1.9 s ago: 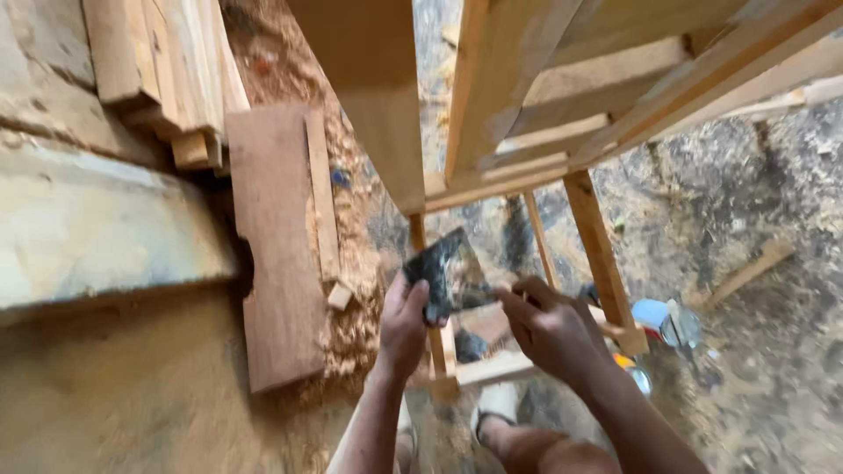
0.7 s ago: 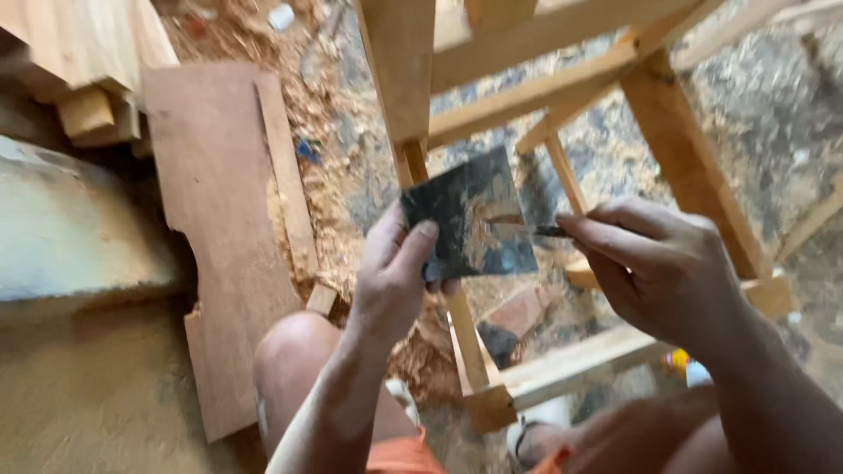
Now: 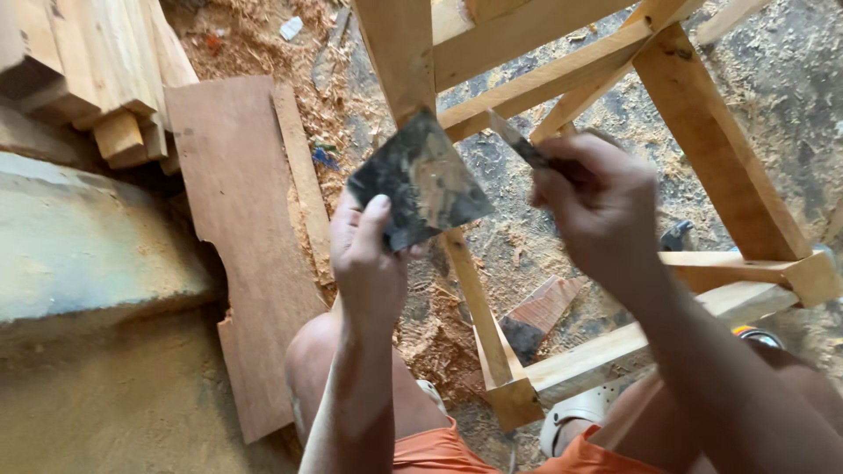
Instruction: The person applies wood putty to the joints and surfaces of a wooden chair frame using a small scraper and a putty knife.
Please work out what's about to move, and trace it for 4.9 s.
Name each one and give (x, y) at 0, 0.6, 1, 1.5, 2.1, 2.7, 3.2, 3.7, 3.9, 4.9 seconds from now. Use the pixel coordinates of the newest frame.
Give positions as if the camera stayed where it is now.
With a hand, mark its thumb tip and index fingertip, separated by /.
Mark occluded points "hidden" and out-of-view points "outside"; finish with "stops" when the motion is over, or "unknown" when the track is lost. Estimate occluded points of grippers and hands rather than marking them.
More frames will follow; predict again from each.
wide dark metal scraper with putty: (419, 184) (390, 178) (385, 176) (390, 178) (388, 176) stops
small narrow putty knife: (527, 150) (456, 87) (453, 73) (446, 80) (456, 89) (457, 97) (458, 98) (462, 100) (454, 104) (453, 114)
left hand: (383, 200)/(397, 167) (346, 198)/(358, 156) (341, 198)/(354, 156) (343, 200)/(359, 160) (343, 201)/(359, 160) (342, 198)/(357, 157) stops
right hand: (542, 172)/(536, 157) (476, 126)/(462, 87) (467, 115)/(459, 74) (452, 123)/(444, 84) (459, 121)/(460, 81) (466, 131)/(462, 102) (458, 124)/(460, 98) (467, 129)/(464, 102) (459, 130)/(460, 102) (463, 134)/(456, 115)

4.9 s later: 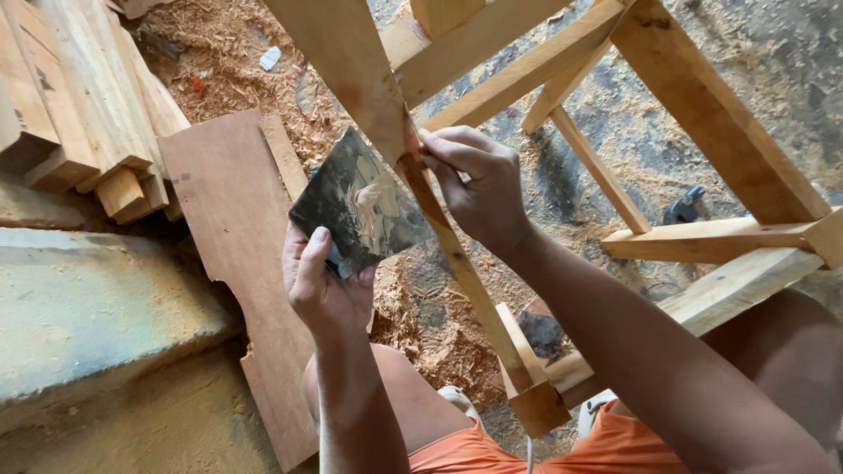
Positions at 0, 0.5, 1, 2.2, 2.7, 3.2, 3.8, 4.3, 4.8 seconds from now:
wide dark metal scraper with putty: (358, 205) (360, 203) (379, 214) (393, 214) (402, 218) (403, 219) (391, 214) stops
small narrow putty knife: (419, 138) (438, 130) (457, 199) (446, 219) (471, 217) (463, 198) (434, 128) (425, 145) (424, 137)
left hand: (320, 232)/(328, 191) (320, 231)/(324, 192) (335, 233)/(345, 198) (359, 225)/(368, 197) (364, 226)/(376, 200) (367, 226)/(377, 206) (354, 224)/(367, 198) stops
right hand: (433, 155)/(421, 138) (452, 143)/(436, 136) (492, 197)/(475, 183) (474, 217)/(456, 215) (497, 213)/(480, 216) (484, 200)/(468, 199) (450, 151)/(436, 126) (435, 157)/(422, 135) (434, 157)/(422, 135)

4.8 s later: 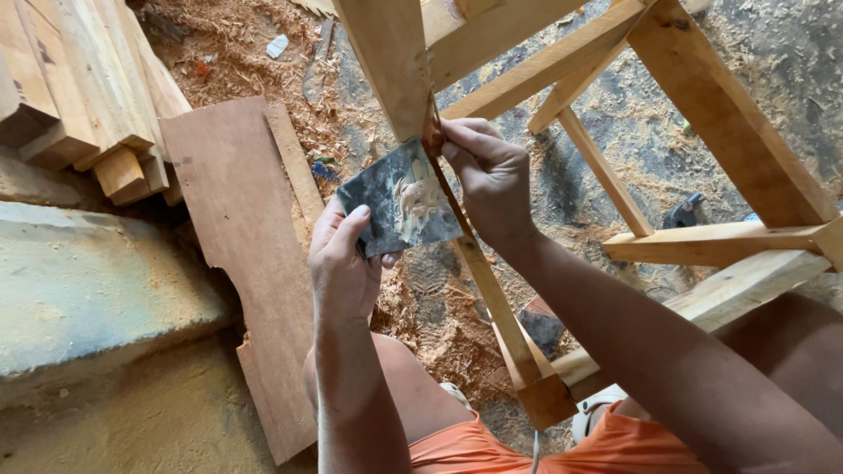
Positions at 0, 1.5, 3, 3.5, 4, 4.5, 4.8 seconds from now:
wide dark metal scraper with putty: (400, 201) (407, 206) (415, 211) (416, 208) stops
small narrow putty knife: (439, 124) (462, 87) (467, 94) (489, 209) (480, 223) (459, 89) (462, 79)
left hand: (361, 208)/(374, 183) (366, 212)/(380, 194) (379, 217)/(395, 194) (384, 213)/(399, 195) stops
right hand: (447, 145)/(437, 122) (478, 94)/(466, 81) (488, 97)/(469, 91) (510, 209)/(497, 210) (507, 217)/(488, 218) (491, 95)/(465, 83) (486, 83)/(464, 72)

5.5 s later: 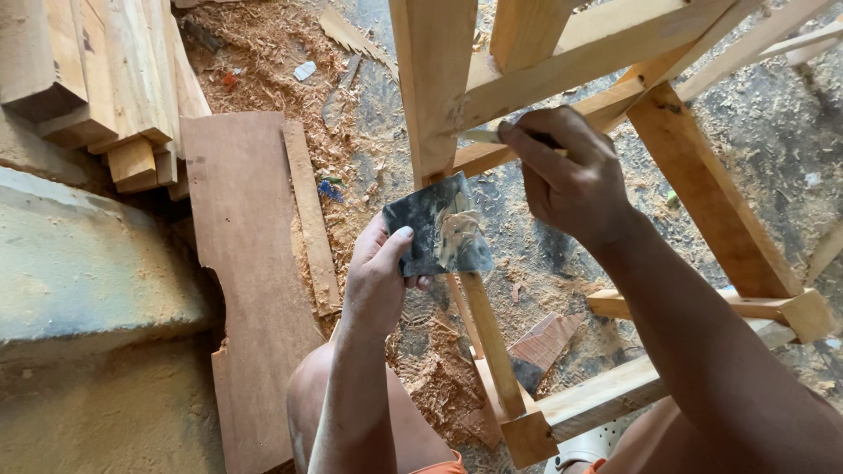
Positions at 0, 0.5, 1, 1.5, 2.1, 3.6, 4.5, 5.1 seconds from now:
wide dark metal scraper with putty: (439, 229) (439, 228) (442, 228) (440, 228) (518, 234) (587, 263) (583, 252) (582, 245)
small narrow putty knife: (499, 137) (498, 132) (495, 127) (498, 137) (614, 220) (687, 281) (660, 298) outside
left hand: (406, 228)/(422, 211) (409, 228)/(423, 213) (410, 227)/(425, 213) (408, 227)/(425, 209) (484, 230)/(493, 227) (553, 254)/(569, 247) (545, 244)/(561, 239) (552, 239)/(563, 243)
right hand: (520, 135)/(501, 130) (513, 135)/(498, 131) (512, 132)/(499, 127) (512, 139)/(499, 135) (657, 223)/(636, 213) (719, 306)/(697, 278) (701, 320)/(668, 284) outside

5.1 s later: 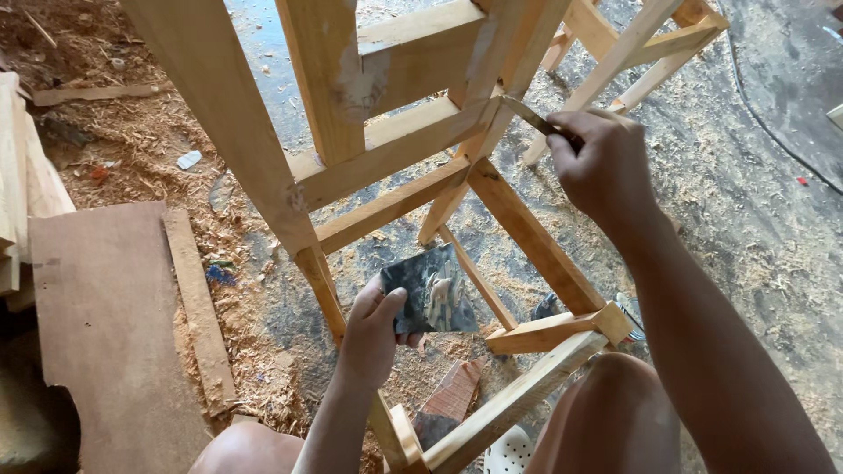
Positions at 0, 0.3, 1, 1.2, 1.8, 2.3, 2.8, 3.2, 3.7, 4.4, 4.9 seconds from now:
wide dark metal scraper with putty: (428, 291) (429, 291) (432, 291) (432, 291) (432, 291) (432, 292) (434, 290) (433, 290) (431, 290) (468, 234) (463, 245)
small narrow putty knife: (539, 122) (532, 108) (528, 91) (520, 96) (527, 84) (528, 98) (535, 86) (526, 97) (534, 86) (545, 213) (518, 256)
left hand: (403, 291)/(414, 292) (402, 291)/(412, 291) (404, 291)/(416, 285) (405, 290)/(417, 286) (407, 291)/(415, 291) (405, 291)/(414, 289) (406, 290)/(416, 290) (407, 291)/(414, 293) (407, 290)/(417, 290) (446, 224)/(453, 222) (435, 234)/(448, 228)
right hand: (553, 133)/(547, 119) (544, 122)/(539, 107) (559, 104)/(552, 102) (550, 115)/(539, 104) (552, 100)/(553, 101) (565, 113)/(569, 129) (564, 104)/(555, 98) (567, 115)/(553, 108) (568, 109)/(562, 114) (564, 216)/(549, 221) (541, 261)/(526, 259)

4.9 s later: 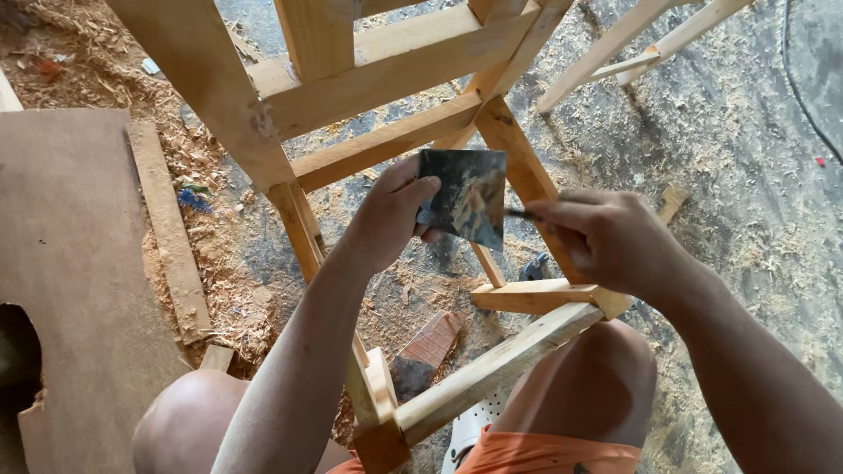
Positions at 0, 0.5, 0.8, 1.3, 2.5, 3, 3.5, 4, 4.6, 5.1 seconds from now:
small narrow putty knife: (523, 213) (548, 212) (556, 195) (544, 200) (580, 81) (558, 28) (555, 35) (546, 27) (555, 9) (542, 25)
left hand: (435, 181)/(449, 176) (440, 188)/(455, 189) (440, 188)/(453, 190) (438, 185)/(449, 191) (435, 184)/(444, 192) (435, 187)/(442, 195) (437, 186)/(446, 192) (435, 186)/(445, 190) (434, 185)/(440, 192) (436, 188)/(446, 189)
right hand: (548, 221)/(532, 217) (581, 227)/(560, 209) (579, 213)/(560, 193) (555, 217)/(538, 198) (596, 109)/(587, 90) (584, 50)/(569, 22) (582, 66)/(584, 65) (571, 45)/(559, 32) (582, 45)/(570, 26) (570, 45)/(561, 18)

